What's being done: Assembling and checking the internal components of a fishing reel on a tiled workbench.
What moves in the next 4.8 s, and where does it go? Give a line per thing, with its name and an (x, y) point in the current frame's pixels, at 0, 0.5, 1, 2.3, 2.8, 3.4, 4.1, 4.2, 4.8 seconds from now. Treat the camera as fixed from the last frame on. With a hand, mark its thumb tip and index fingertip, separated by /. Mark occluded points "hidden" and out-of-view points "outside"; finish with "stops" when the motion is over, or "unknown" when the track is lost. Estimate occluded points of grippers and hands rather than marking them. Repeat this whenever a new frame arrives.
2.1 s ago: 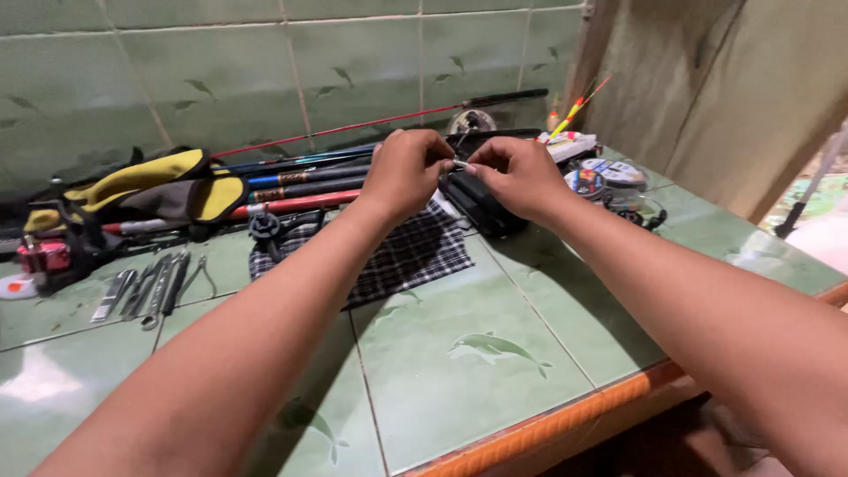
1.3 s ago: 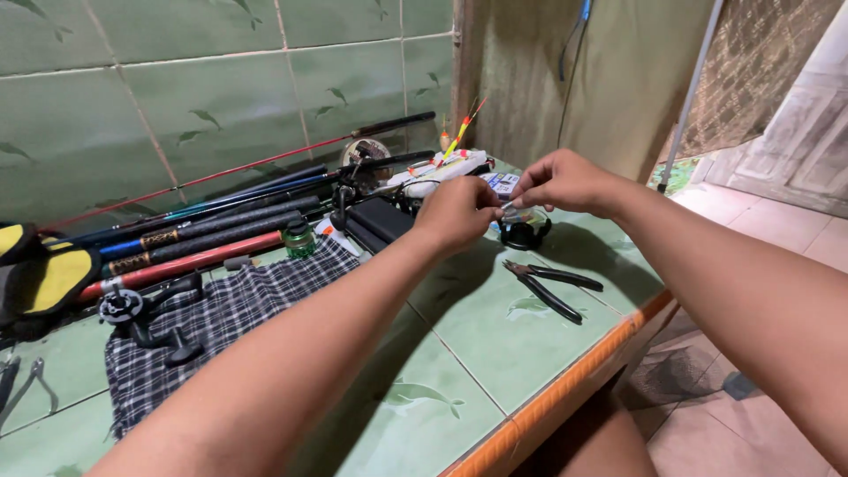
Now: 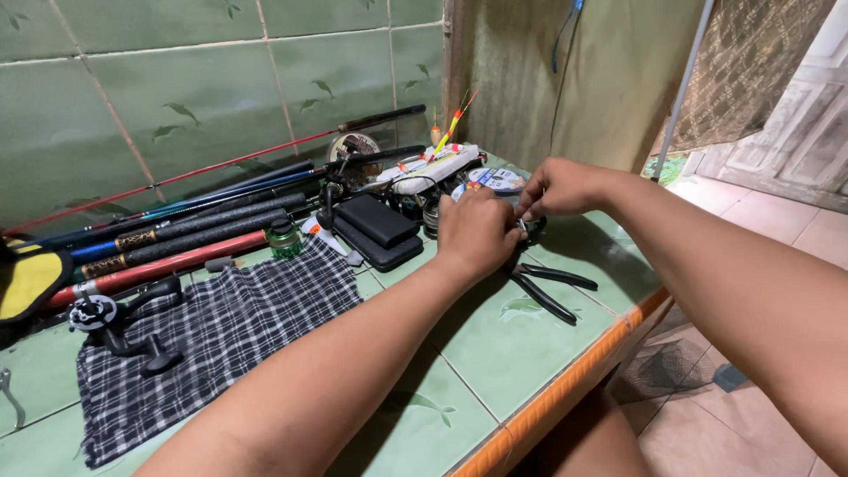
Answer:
black fishing reel body with crank handle: (110, 321) (110, 321) (110, 321) (82, 301) (39, 277) (94, 235) (141, 243) (145, 242) (136, 249)
left hand: (519, 233)/(509, 227) (500, 221)/(490, 221) (320, 204)/(313, 201) (63, 317)/(77, 280) (44, 281)/(61, 227) (112, 253)/(107, 248) (125, 254)/(134, 251) (130, 257)/(136, 252) (148, 262)/(148, 248)
right hand: (522, 217)/(517, 214) (512, 192)/(506, 192) (386, 158)/(376, 149) (149, 280)/(137, 264) (138, 286)/(106, 241) (142, 259)/(124, 237) (154, 251)/(144, 223) (149, 254)/(149, 230) (151, 251)/(157, 239)

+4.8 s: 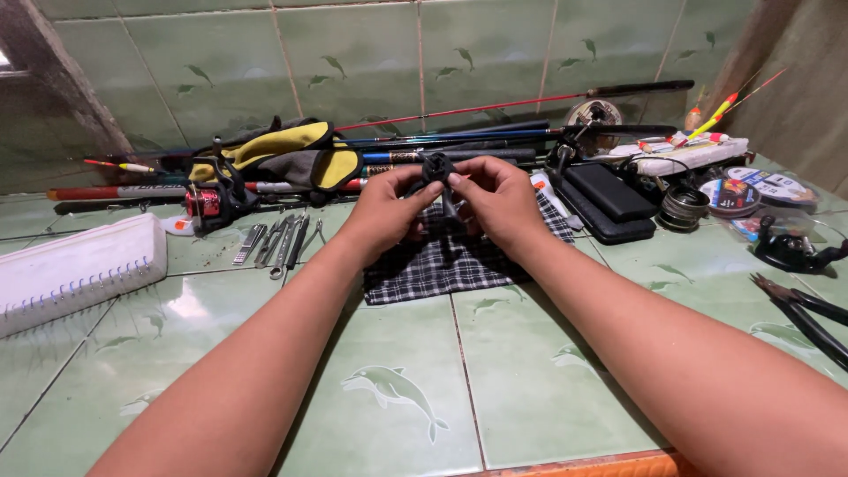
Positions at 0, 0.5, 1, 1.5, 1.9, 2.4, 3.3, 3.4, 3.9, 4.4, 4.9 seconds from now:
black fishing reel body with crank handle: (437, 172) (443, 175) (448, 177) (449, 180) (461, 179) (461, 174) (438, 174) (435, 174) stops
left hand: (446, 184)/(444, 174) (446, 183)/(445, 180) (435, 191)/(437, 179) (431, 199)/(436, 184) (451, 200)/(434, 178) (443, 174)/(435, 175) (449, 170)/(442, 161) (455, 180)/(436, 164) (441, 171)/(438, 175) (449, 169)/(442, 169) (448, 169)/(442, 170)
right hand: (450, 176)/(452, 168) (452, 169)/(457, 168) (459, 166)/(461, 172) (460, 168)/(457, 170) (460, 164)/(460, 165) (469, 162)/(462, 168) (452, 173)/(452, 160) (452, 171)/(450, 159) (447, 172)/(449, 162) (457, 166)/(456, 156) (453, 165)/(449, 162)

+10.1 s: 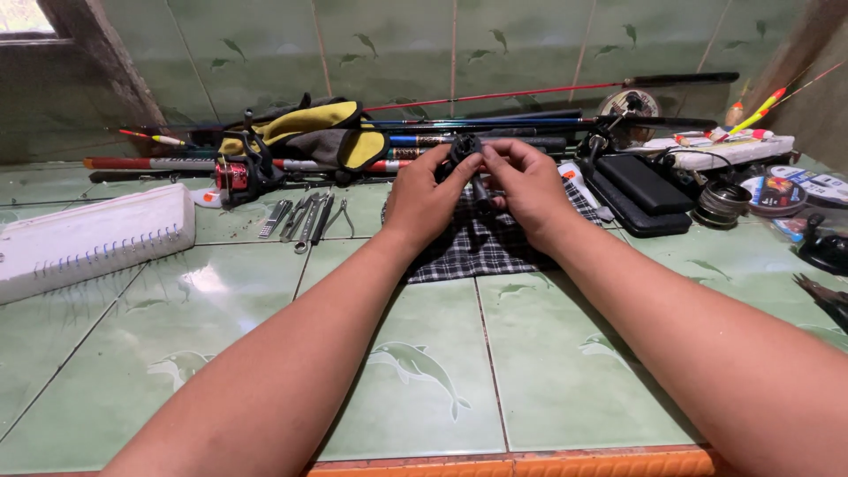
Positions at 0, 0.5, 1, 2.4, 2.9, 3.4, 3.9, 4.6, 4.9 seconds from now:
right hand: (486, 150)/(480, 146) (487, 156)/(480, 141) (486, 155)/(476, 137) (483, 153)/(475, 138) (484, 153)/(480, 145) (485, 151)/(479, 140) (483, 154)/(477, 140) (489, 153)/(478, 128) (483, 154)/(474, 135)

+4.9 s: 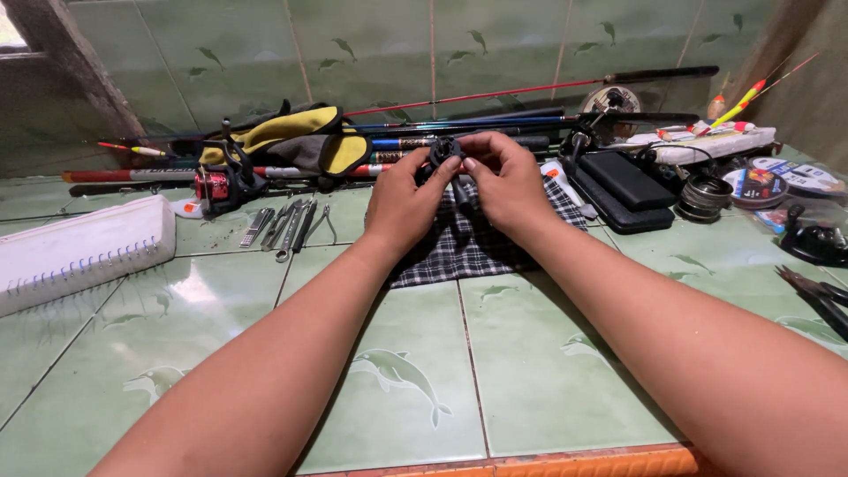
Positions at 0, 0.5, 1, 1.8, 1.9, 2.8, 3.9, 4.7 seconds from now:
black fishing reel body with crank handle: (444, 155) (442, 154) (442, 155) (419, 148) (418, 147) (409, 145) (403, 167) (411, 188)
left hand: (457, 155)/(450, 155) (456, 154)/(449, 153) (457, 156)/(450, 155) (434, 144)/(423, 144) (433, 143)/(421, 143) (408, 137)/(403, 148) (365, 139)/(368, 126) (375, 142)/(382, 124)
right hand: (465, 157)/(456, 138) (463, 162)/(456, 139) (468, 159)/(459, 136) (468, 201)/(464, 186) (467, 210)/(463, 194) (452, 184)/(434, 170) (436, 207)/(422, 193) (476, 190)/(463, 179)

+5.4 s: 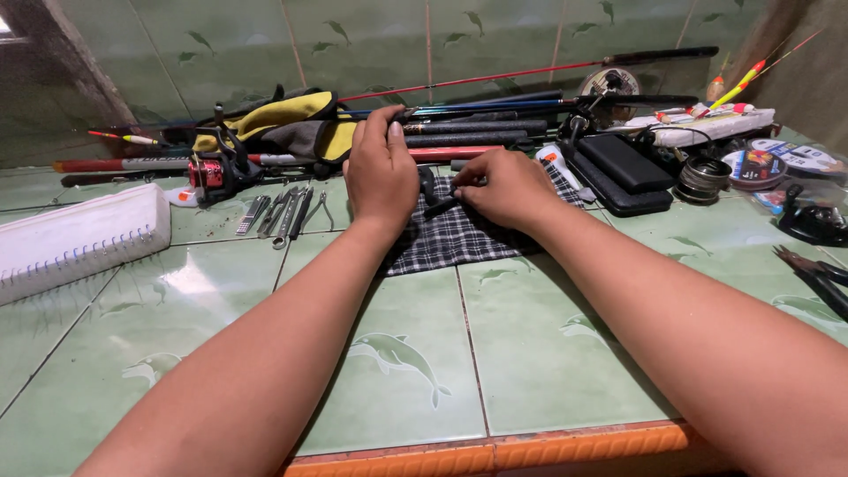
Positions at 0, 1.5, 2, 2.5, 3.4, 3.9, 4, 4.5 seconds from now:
black fishing reel body with crank handle: (421, 179) (420, 150) (420, 150) (423, 152) (427, 162) (422, 149) stops
left hand: (392, 127)/(401, 111) (424, 143)/(436, 135) (428, 142)/(437, 134) (445, 148)/(440, 133) (457, 149)/(453, 134) (442, 141)/(435, 130) (444, 143)/(439, 131) (454, 146)/(446, 134)
right hand: (462, 191)/(457, 184) (467, 139)/(460, 114) (464, 139)/(460, 119) (469, 134)/(459, 126) (475, 114)/(472, 161) (469, 141)/(464, 123) (465, 142)/(462, 130) (482, 111)/(469, 152)

